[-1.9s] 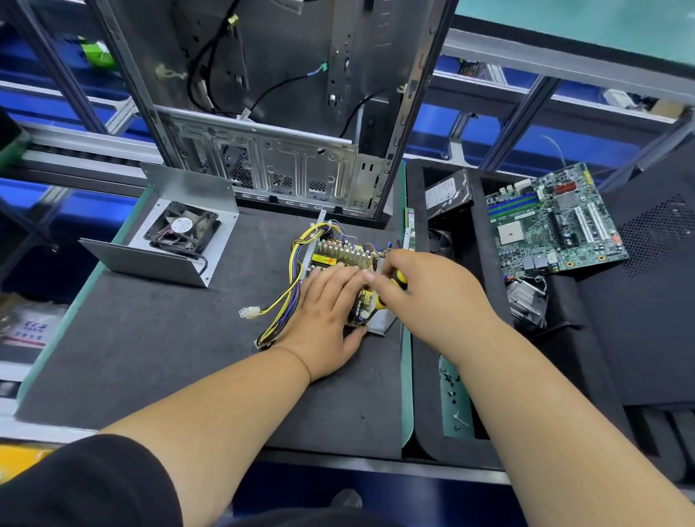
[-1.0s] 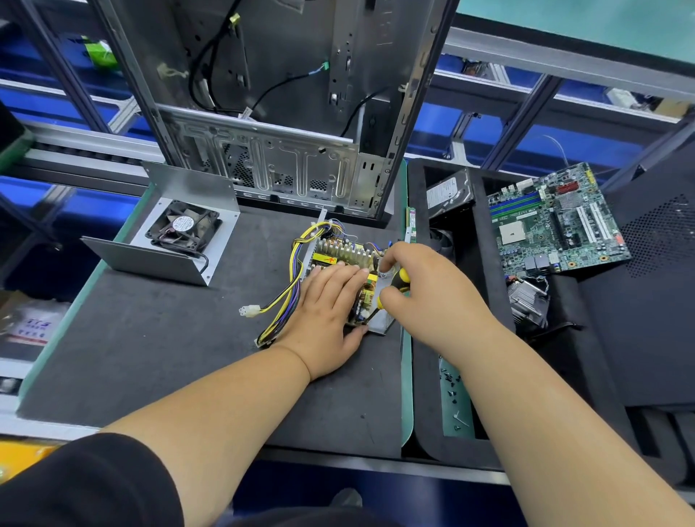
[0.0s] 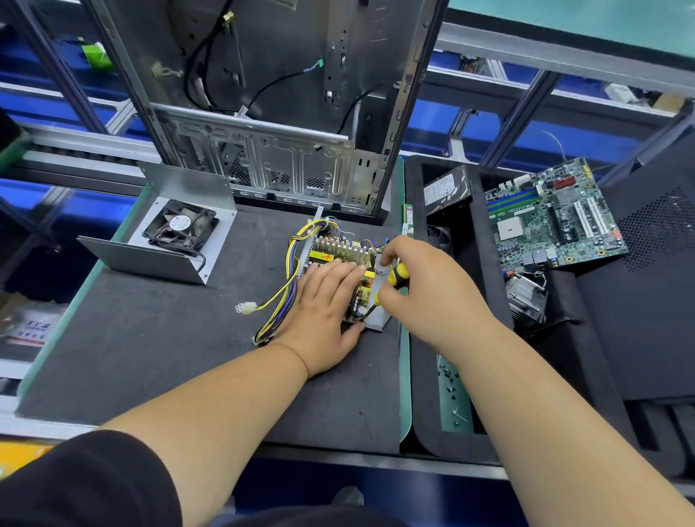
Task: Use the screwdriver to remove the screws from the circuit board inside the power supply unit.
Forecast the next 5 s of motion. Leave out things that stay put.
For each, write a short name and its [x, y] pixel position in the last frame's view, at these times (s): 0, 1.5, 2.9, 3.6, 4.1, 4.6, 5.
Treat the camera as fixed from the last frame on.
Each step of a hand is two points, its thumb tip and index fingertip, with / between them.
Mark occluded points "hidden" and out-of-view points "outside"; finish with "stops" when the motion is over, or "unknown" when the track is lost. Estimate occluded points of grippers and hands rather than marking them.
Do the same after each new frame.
yellow and black screwdriver: [390, 286] [392, 285] [392, 285] [392, 290] [393, 296] [419, 297] [510, 287]
small screw: hidden hidden hidden hidden hidden [373, 323] [410, 293]
left hand: [362, 323]/[358, 264] [362, 322]/[358, 265] [362, 322]/[358, 264] [362, 322]/[358, 265] [365, 328]/[361, 265] [364, 320]/[361, 286] [404, 297]/[405, 296]
right hand: [382, 281]/[383, 265] [378, 279]/[383, 265] [374, 281]/[386, 277] [375, 274]/[388, 273] [380, 284]/[390, 278] [422, 281]/[429, 286] [521, 271]/[533, 286]

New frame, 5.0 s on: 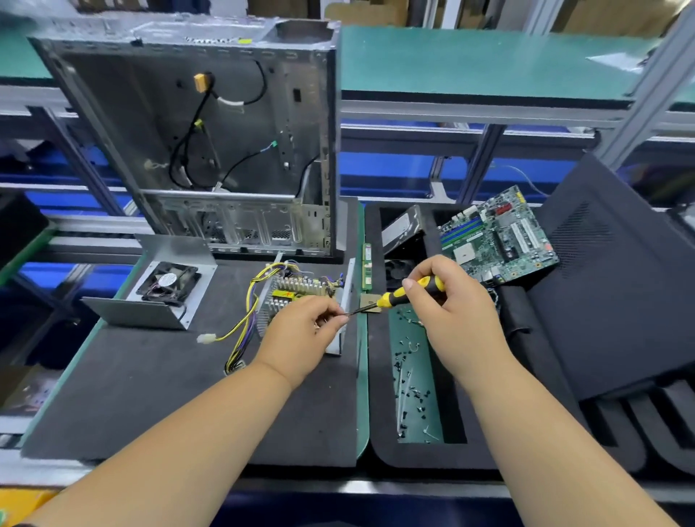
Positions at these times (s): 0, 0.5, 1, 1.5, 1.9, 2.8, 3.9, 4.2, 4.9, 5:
yellow and black screwdriver: [399, 296] [483, 288] [431, 287] [302, 294] [270, 299] [261, 321] [258, 320] [245, 319] [247, 319] [240, 320]
left hand: [342, 319]/[342, 318] [431, 330]/[427, 336] [370, 319]/[368, 321] [254, 353]/[252, 344] [205, 314]/[219, 301] [264, 343]/[262, 314] [263, 344]/[258, 326] stops
right hand: [406, 282]/[413, 292] [495, 276]/[501, 285] [441, 278]/[446, 285] [311, 283]/[314, 293] [276, 287]/[284, 296] [260, 311]/[267, 313] [257, 295]/[267, 299] [255, 310]/[250, 300] [249, 304]/[252, 298] [244, 308]/[241, 300]

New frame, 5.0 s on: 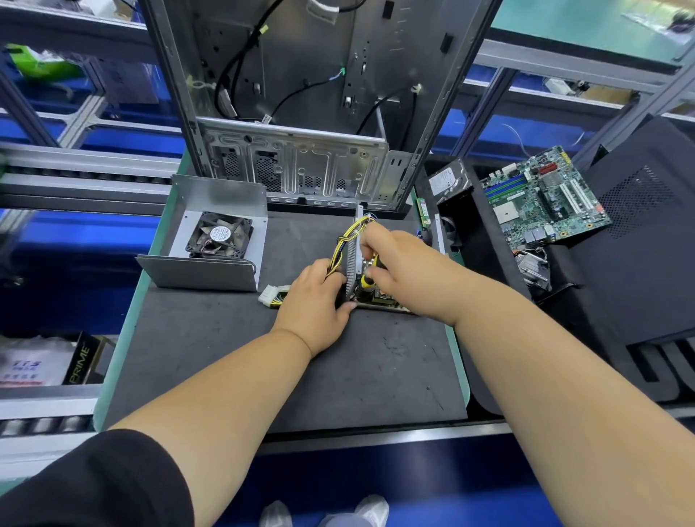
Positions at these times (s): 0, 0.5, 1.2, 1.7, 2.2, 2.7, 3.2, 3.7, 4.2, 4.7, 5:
right hand: [370, 267]/[372, 259] [362, 252]/[375, 257] [369, 255]/[375, 244] [370, 250]/[379, 246] [368, 250]/[377, 254] [366, 249]/[376, 255] [360, 251]/[377, 264] [360, 253]/[376, 264] [361, 252]/[379, 260] [363, 255]/[382, 264] [377, 265]/[376, 253]

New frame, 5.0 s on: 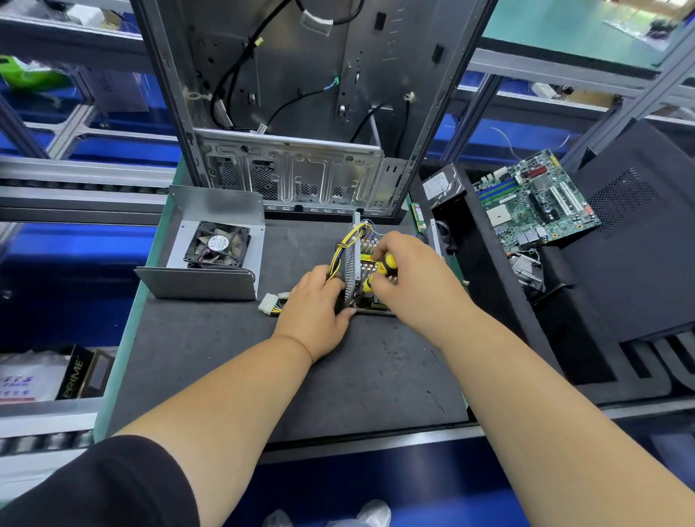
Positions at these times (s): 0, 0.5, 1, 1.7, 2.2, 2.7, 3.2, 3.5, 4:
yellow and black screwdriver: [376, 278] [376, 276] [377, 276] [373, 286] [379, 288] [384, 309] [382, 323] [393, 319] [403, 294]
left hand: [351, 310]/[339, 290] [355, 315]/[342, 290] [352, 314]/[342, 290] [352, 312]/[342, 290] [351, 312]/[341, 290] [351, 311]/[340, 290] [351, 311]/[341, 288] [352, 311]/[340, 290] [345, 331]/[341, 309]
right hand: [376, 272]/[375, 259] [375, 269]/[375, 254] [379, 273]/[377, 260] [374, 273]/[377, 270] [369, 281]/[377, 276] [379, 313]/[368, 308] [380, 334]/[378, 327] [393, 330]/[387, 322] [380, 288]/[393, 281]

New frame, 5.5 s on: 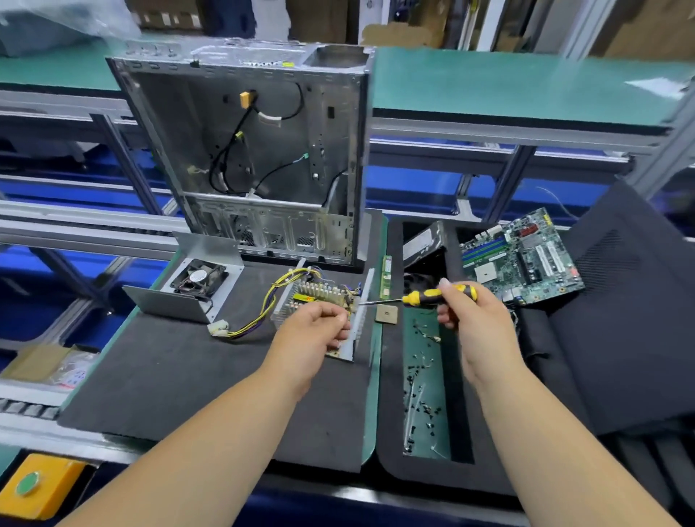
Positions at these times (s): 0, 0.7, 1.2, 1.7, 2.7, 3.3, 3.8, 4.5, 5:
yellow and black screwdriver: [421, 298] [487, 368] [474, 383] [478, 366] [478, 366] [478, 366] [478, 366] hidden hidden
power supply circuit board with wires: [317, 303] [317, 303] [317, 303] [317, 303] [314, 313] [316, 311] [316, 310] [313, 269] [323, 244]
left hand: [339, 320]/[345, 318] [444, 363]/[447, 358] [410, 341]/[420, 333] [334, 294]/[343, 287] [263, 303]/[259, 305] [239, 249]/[248, 253] [292, 277]/[273, 245] [280, 260]/[255, 206] [279, 303]/[267, 233]
right hand: [440, 280]/[440, 291] [492, 381]/[496, 382] [479, 392]/[488, 383] [457, 353]/[476, 352] [304, 319]/[308, 249] [305, 314]/[307, 265] [302, 310]/[305, 261] [310, 272]/[327, 229] [319, 234]/[350, 196]

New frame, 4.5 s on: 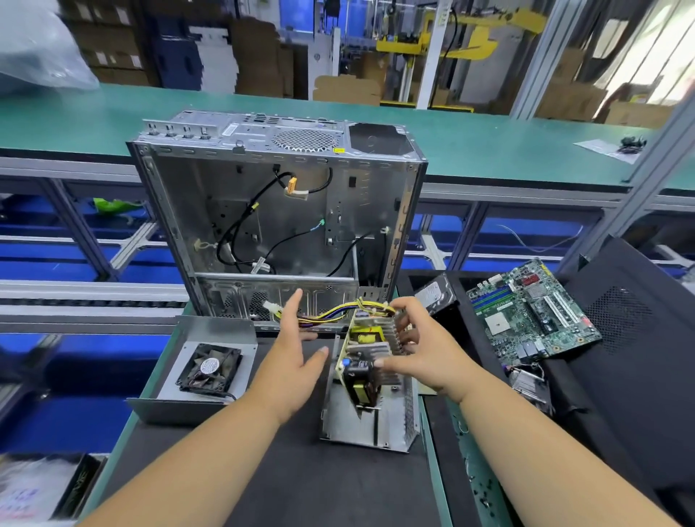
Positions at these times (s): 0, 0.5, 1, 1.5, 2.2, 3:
power supply circuit board with wires: [368, 356] [385, 333] [375, 356] [374, 358] [375, 361] [358, 373]
metal power supply base tray: [369, 412] [362, 411] [305, 431] [275, 437] stops
left hand: [326, 347]/[296, 291] [325, 395]/[311, 319] [270, 372]/[308, 361] [301, 357]/[303, 347] [293, 312]/[282, 315] [295, 381]/[279, 358]
right hand: [375, 366]/[383, 312] [387, 325]/[418, 283] [371, 333]/[407, 301] [368, 334]/[408, 308] [384, 373]/[369, 305] [358, 381]/[358, 331]

